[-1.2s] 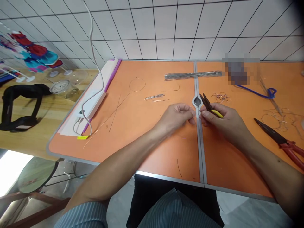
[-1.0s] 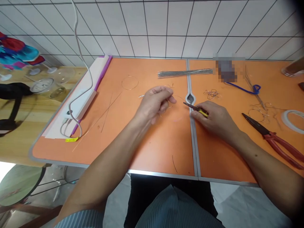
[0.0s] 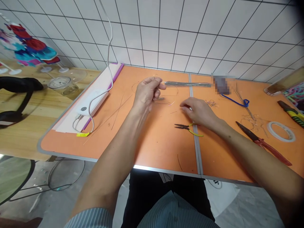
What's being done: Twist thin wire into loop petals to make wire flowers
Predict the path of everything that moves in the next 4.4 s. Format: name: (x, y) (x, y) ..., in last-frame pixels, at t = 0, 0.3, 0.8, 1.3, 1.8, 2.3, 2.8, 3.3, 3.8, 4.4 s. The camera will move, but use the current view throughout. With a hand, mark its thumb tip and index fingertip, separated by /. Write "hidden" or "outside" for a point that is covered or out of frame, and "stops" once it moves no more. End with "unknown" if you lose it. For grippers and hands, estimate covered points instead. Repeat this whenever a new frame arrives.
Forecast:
wire ring with loop petals: (161, 91) (153, 86) (164, 90) (152, 85) (153, 84) (179, 104) (185, 109) (185, 108) (185, 111) (182, 110)
short thin wire piece: (165, 104) (165, 104) (165, 104) (164, 102) (170, 99) (200, 102) (198, 102) (197, 105) (196, 110) (199, 108)
left hand: (164, 77)/(158, 83) (154, 73)/(148, 80) (157, 68)/(156, 78) (149, 63)/(148, 75) (149, 61)/(151, 75) (172, 71)/(176, 92) (189, 104)/(183, 99) (190, 103)/(184, 101) (191, 104)/(186, 103) (190, 104)/(184, 106)
right hand: (183, 107)/(180, 110) (171, 110)/(170, 111) (174, 113)/(173, 117) (168, 102)/(167, 103) (172, 104)/(170, 106) (199, 106)/(198, 106) (202, 113)/(197, 112) (201, 113)/(196, 113) (199, 115)/(196, 118) (201, 111)/(196, 113)

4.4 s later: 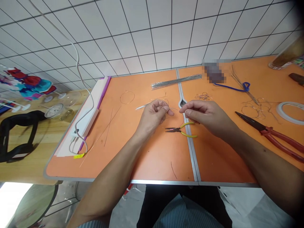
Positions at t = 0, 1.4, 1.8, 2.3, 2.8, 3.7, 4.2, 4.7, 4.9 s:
yellow-handled pliers: (181, 130) (181, 130) (181, 130) (181, 130) (181, 130) (187, 121) (191, 114) (187, 117) (185, 116)
wire ring with loop petals: (165, 115) (176, 133) (172, 138) (164, 134) (163, 136) (160, 135) stops
short thin wire piece: (178, 110) (188, 105) (184, 109) (181, 110) (178, 117) (164, 107) (164, 108) (163, 104) (162, 104)
left hand: (171, 107)/(166, 109) (180, 122)/(177, 122) (174, 132)/(178, 128) (170, 119)/(170, 122) (184, 124)/(179, 125) (164, 102)/(159, 103) (164, 106)/(158, 94) (165, 104)/(163, 100) (164, 103)/(161, 100)
right hand: (185, 111)/(181, 114) (187, 102)/(188, 100) (184, 111)/(183, 106) (182, 116)/(180, 110) (178, 116)/(179, 116) (191, 123)/(194, 122) (183, 105)/(182, 109) (182, 112)/(178, 111) (181, 112)/(175, 111)

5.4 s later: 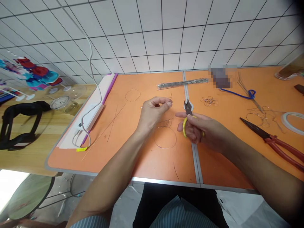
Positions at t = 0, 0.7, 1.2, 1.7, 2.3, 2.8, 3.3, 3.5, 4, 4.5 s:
yellow-handled pliers: (190, 117) (194, 111) (195, 110) (194, 110) (194, 110) (193, 111) stops
short thin wire piece: (171, 103) (180, 102) (180, 102) (179, 103) (179, 103) (178, 104) stops
left hand: (173, 102)/(171, 103) (177, 104)/(181, 103) (180, 105)/(181, 106) (181, 106)/(182, 107) (181, 106)/(182, 109) (182, 107)/(182, 110) (181, 108)/(182, 110) (180, 108)/(182, 110) (179, 109)/(181, 110) (178, 109)/(181, 111)
right hand: (185, 115)/(179, 116) (190, 111)/(194, 120) (190, 111)/(194, 118) (190, 112)/(195, 118) (190, 112)/(197, 119) (189, 112)/(197, 119) (188, 113)/(195, 120) (188, 113)/(195, 121) (188, 113)/(196, 121) (189, 114)/(198, 121)

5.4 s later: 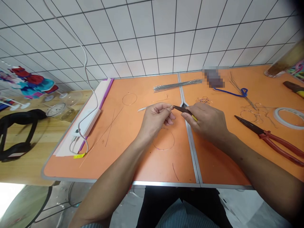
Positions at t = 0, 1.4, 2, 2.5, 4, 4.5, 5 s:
yellow-handled pliers: (186, 111) (185, 115) (183, 116) (183, 115) (182, 116) (183, 117) (207, 112)
left hand: (173, 108)/(174, 110) (175, 109)/(176, 112) (173, 110)/(175, 113) (170, 109)/(175, 110) (171, 111)/(174, 114) (171, 111)/(174, 115) (169, 102)/(168, 103)
right hand: (184, 111)/(188, 117) (183, 111)/(183, 127) (179, 113)/(183, 128) (180, 112)/(182, 128) (178, 116)/(183, 127) (177, 117)/(188, 126) (203, 114)/(209, 116)

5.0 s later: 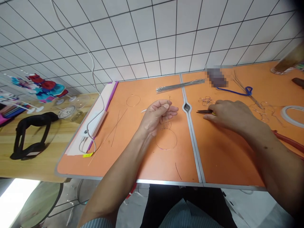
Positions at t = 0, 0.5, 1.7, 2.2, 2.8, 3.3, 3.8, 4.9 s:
yellow-handled pliers: (210, 112) (222, 117) stops
wire ring with loop petals: (166, 136) (166, 136) (167, 136) (173, 134) (181, 127) (172, 125) (172, 127) (175, 128)
short thin wire piece: (169, 104) (175, 115) (179, 120) (177, 125) (185, 114) (188, 111) (181, 114) (184, 115)
left hand: (171, 103)/(170, 104) (179, 107)/(176, 112) (160, 128)/(158, 131) (161, 128)/(160, 129) (184, 115)/(179, 117) (174, 112)/(172, 115) (175, 114)/(173, 118) (178, 115)/(173, 121)
right hand: (206, 114)/(212, 116) (177, 122)/(177, 122) (184, 124)/(184, 125) (178, 130)/(179, 131) (185, 120)/(187, 121) (193, 111)/(193, 114) (189, 114)/(188, 119) (191, 112)/(188, 118)

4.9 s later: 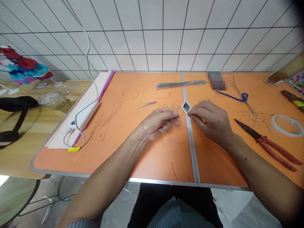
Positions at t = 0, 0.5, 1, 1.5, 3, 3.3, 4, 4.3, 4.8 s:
wire ring with loop petals: (177, 127) (174, 129) (178, 127) (178, 127) (180, 132) (181, 132) (181, 134) stops
left hand: (180, 114)/(174, 119) (178, 118)/(172, 121) (180, 116)/(177, 119) (181, 115)/(178, 120) (184, 117)/(178, 120) (185, 120)/(178, 123) (187, 123)/(182, 127) (186, 121)/(184, 125) (181, 116)/(185, 123)
right hand: (193, 112)/(189, 117) (195, 112)/(189, 118) (187, 110)/(188, 115) (188, 109)/(188, 115) (189, 110)/(189, 113) (189, 111)/(189, 114) (191, 110)/(192, 113) stops

